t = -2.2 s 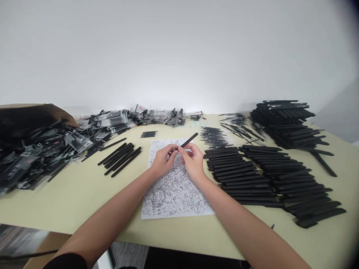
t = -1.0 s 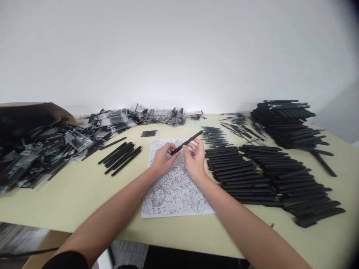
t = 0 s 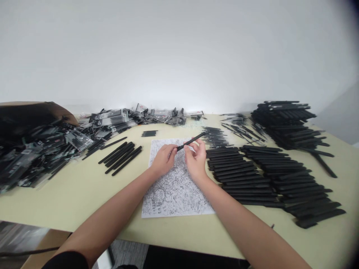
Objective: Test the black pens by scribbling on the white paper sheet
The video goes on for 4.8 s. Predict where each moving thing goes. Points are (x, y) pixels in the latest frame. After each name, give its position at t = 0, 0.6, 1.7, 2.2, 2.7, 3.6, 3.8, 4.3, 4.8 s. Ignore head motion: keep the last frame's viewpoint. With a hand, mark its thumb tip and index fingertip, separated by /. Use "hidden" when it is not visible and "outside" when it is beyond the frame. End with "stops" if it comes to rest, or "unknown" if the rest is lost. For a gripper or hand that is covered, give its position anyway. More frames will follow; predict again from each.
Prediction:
black pen grip section: (181, 147) (173, 146) hidden hidden hidden hidden hidden hidden (144, 126)
left hand: (176, 149)/(179, 149) (170, 145)/(173, 147) (141, 135)/(143, 136) (144, 134)/(145, 134) (145, 135)/(148, 134) (144, 135)/(146, 133) (144, 134)/(146, 133) (146, 134)/(148, 132) (150, 126)/(148, 123)

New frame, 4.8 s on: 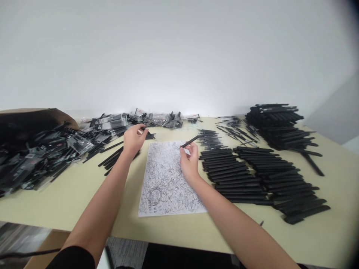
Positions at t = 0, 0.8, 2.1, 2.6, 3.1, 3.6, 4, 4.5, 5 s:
black pen barrel: (190, 142) (190, 141) hidden hidden (189, 141) (188, 142) (188, 142) (188, 142) (181, 146)
black pen grip section: (142, 130) (152, 127) (155, 130) (152, 128) (147, 125) (146, 121) (146, 119) (152, 120) (163, 132)
thin pen refill: hidden (155, 133) (159, 136) (156, 133) (151, 131) (150, 128) (150, 126) (156, 128) (168, 142)
left hand: (147, 130)/(146, 127) (155, 123)/(153, 123) (156, 127)/(155, 126) (153, 124)/(152, 125) (149, 122)/(147, 123) (146, 117)/(143, 112) (144, 115)/(142, 111) (150, 117)/(148, 113) (163, 125)/(160, 122)

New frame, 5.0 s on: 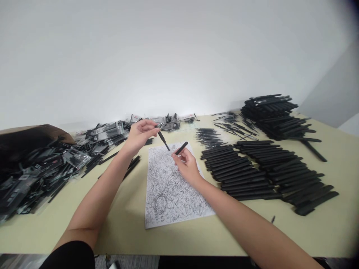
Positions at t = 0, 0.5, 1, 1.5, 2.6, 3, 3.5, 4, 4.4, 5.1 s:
black pen barrel: (181, 149) (180, 147) (183, 146) (185, 145) (190, 143) stops
black pen grip section: (161, 136) (157, 133) (157, 135) (154, 134) (137, 134) (138, 134) (137, 136) (137, 137) (136, 137) (138, 126)
thin pen refill: (167, 146) (165, 145) (165, 144) (164, 142) (148, 135) (148, 135) (147, 137) (147, 139) (145, 148) (145, 148)
left hand: (160, 129)/(156, 127) (154, 126)/(151, 124) (154, 128)/(150, 127) (152, 129)/(149, 129) (135, 132)/(130, 133) (135, 131)/(131, 133) (136, 133)/(131, 134) (135, 134)/(131, 136) (135, 133)/(131, 136) (137, 125)/(131, 130)
right hand: (173, 154)/(175, 154) (173, 156)/(175, 154) (175, 153)/(177, 153) (176, 151)/(179, 151) (181, 149)/(184, 150) unknown

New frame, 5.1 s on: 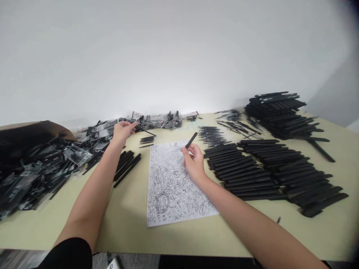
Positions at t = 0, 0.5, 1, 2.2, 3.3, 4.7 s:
black pen grip section: (140, 123) (134, 131) (133, 136) (143, 138) (147, 137) (143, 134)
left hand: (138, 122)/(132, 127) (133, 127)/(128, 130) (133, 132)/(128, 135) (148, 139)/(143, 136) (147, 134)/(142, 133) (142, 131)/(137, 132)

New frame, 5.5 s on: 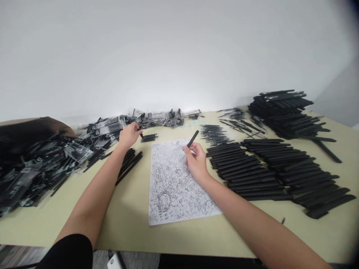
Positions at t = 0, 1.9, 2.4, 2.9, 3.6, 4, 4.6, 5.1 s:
black pen barrel: (193, 139) (188, 136) (186, 135) (189, 135) (209, 138) stops
right hand: (184, 146)/(187, 147) (184, 145)/(183, 142) (185, 144)/(183, 139) (186, 144)/(185, 139) (198, 138)/(200, 141) stops

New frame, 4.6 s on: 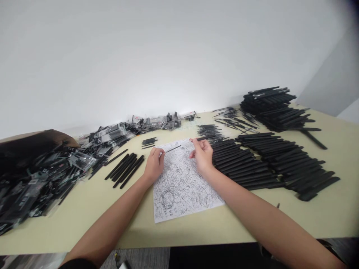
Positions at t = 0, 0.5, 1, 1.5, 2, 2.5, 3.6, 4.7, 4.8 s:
black pen barrel: (202, 139) (203, 138) (204, 139) (203, 139) (192, 143) (191, 143) (191, 141) (195, 139) (196, 140)
thin pen refill: (173, 149) (175, 149) (176, 150) (178, 150) (175, 151) (175, 152) (175, 152) (183, 150) (183, 151)
left hand: (163, 154)/(165, 155) (165, 155)/(168, 157) (167, 156)/(169, 157) (168, 157)/(170, 157) (168, 157)/(170, 157) (171, 158)/(171, 157) (171, 155)/(169, 163) (169, 138)/(171, 133) (166, 146)/(167, 139)
right hand: (194, 138)/(197, 144) (196, 137)/(198, 142) (196, 136)/(199, 142) (196, 138)/(199, 142) (180, 146)/(182, 148) (179, 146)/(181, 148) (180, 146)/(180, 148) (186, 144)/(187, 148) (186, 144)/(186, 148)

